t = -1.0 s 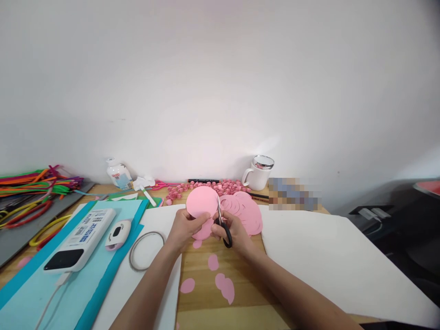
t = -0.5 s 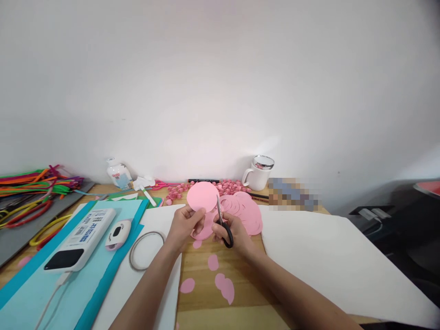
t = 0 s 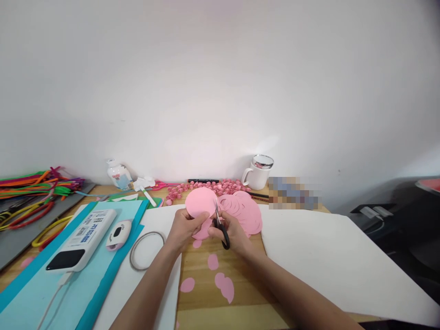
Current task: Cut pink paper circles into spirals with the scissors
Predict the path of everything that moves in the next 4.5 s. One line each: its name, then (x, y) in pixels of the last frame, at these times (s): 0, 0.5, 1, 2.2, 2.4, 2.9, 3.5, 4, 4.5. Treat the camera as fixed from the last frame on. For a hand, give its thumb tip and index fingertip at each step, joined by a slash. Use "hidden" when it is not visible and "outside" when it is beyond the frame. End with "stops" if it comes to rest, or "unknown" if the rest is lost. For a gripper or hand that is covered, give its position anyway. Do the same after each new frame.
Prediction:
black-handled scissors: (219, 225) (219, 225) (220, 224) (295, 187) (297, 186) (290, 188) (305, 169) (215, 223) (215, 223)
pink paper circle: (201, 203) (201, 202) (201, 200) (186, 200) (186, 200) (186, 199) (189, 200) stops
left hand: (210, 213)/(196, 228) (211, 216)/(196, 226) (208, 212)/(195, 222) (195, 204)/(194, 215) (195, 204)/(195, 216) (194, 203)/(194, 217) (198, 205)/(199, 216) (201, 205)/(202, 218) (200, 205)/(202, 209)
right hand: (206, 233)/(211, 222) (207, 231)/(211, 223) (207, 228)/(215, 229) (287, 191)/(292, 184) (286, 192)/(294, 186) (283, 193)/(288, 185) (289, 169)/(295, 169) (204, 238)/(208, 228) (207, 235)/(210, 230)

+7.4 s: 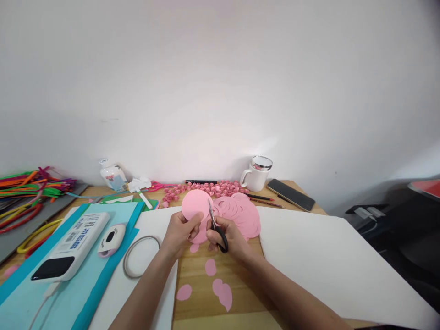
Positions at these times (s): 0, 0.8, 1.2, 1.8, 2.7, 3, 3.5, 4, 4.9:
left hand: (206, 216)/(195, 231) (208, 217)/(197, 230) (206, 217)/(193, 231) (205, 215)/(194, 228) (204, 214)/(194, 225) (203, 211)/(195, 223) (206, 217)/(195, 228) (202, 209)/(195, 220) (206, 218)/(193, 229)

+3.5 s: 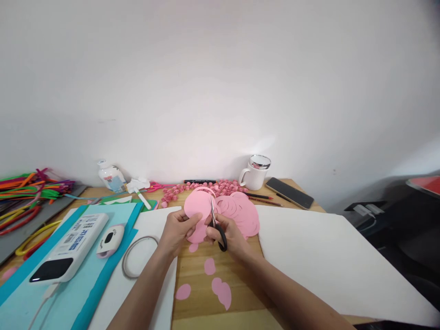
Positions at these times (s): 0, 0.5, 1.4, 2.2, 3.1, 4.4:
left hand: (204, 217)/(193, 227) (200, 208)/(193, 219) (204, 217)/(192, 228) (205, 215)/(194, 227) (202, 212)/(194, 221) (201, 211)/(196, 220)
right hand: (203, 233)/(207, 228) (203, 232)/(209, 235) (202, 235)/(204, 230) (199, 238)/(203, 235) (202, 234)/(210, 238) (202, 234)/(209, 237)

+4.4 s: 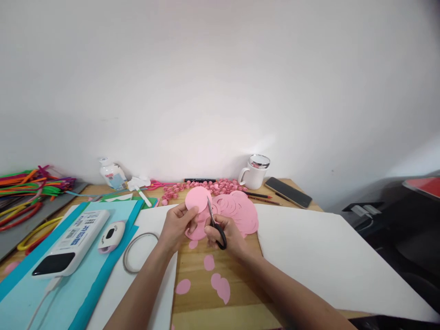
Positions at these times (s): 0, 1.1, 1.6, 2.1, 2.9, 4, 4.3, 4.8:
left hand: (201, 208)/(196, 216) (206, 214)/(194, 222) (202, 210)/(195, 217) (206, 213)/(196, 223) (203, 207)/(197, 218) (204, 213)/(195, 219) (199, 206)/(193, 216) (207, 216)/(199, 223)

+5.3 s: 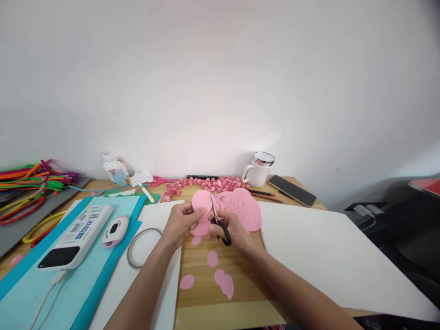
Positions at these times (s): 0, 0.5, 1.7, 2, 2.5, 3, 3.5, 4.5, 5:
left hand: (209, 211)/(198, 219) (203, 201)/(199, 210) (208, 209)/(200, 215) (202, 202)/(195, 211) (209, 210)/(200, 217) (208, 209)/(198, 215) (202, 201)/(196, 211) (208, 211)/(201, 217) (205, 204)/(200, 212)

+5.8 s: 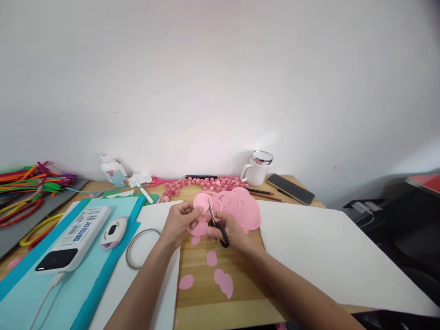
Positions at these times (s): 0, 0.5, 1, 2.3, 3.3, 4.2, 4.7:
black-handled scissors: (215, 223) (215, 224) (214, 224) (216, 222) (214, 223) (220, 216) (234, 204)
pink paper circle: (201, 203) (200, 199) (199, 198) (202, 199) (205, 202) (206, 207) (206, 215)
left hand: (206, 209)/(198, 216) (202, 203)/(195, 212) (205, 204)/(200, 215) (204, 204)/(198, 215) (209, 209)/(200, 220) (208, 211)/(201, 222) (203, 225)/(204, 220)
right hand: (203, 233)/(207, 226) (203, 233)/(209, 229) (202, 233)/(208, 232) (204, 231)/(210, 229) (203, 235)/(206, 225) (206, 219)/(214, 221) (231, 193)/(227, 198)

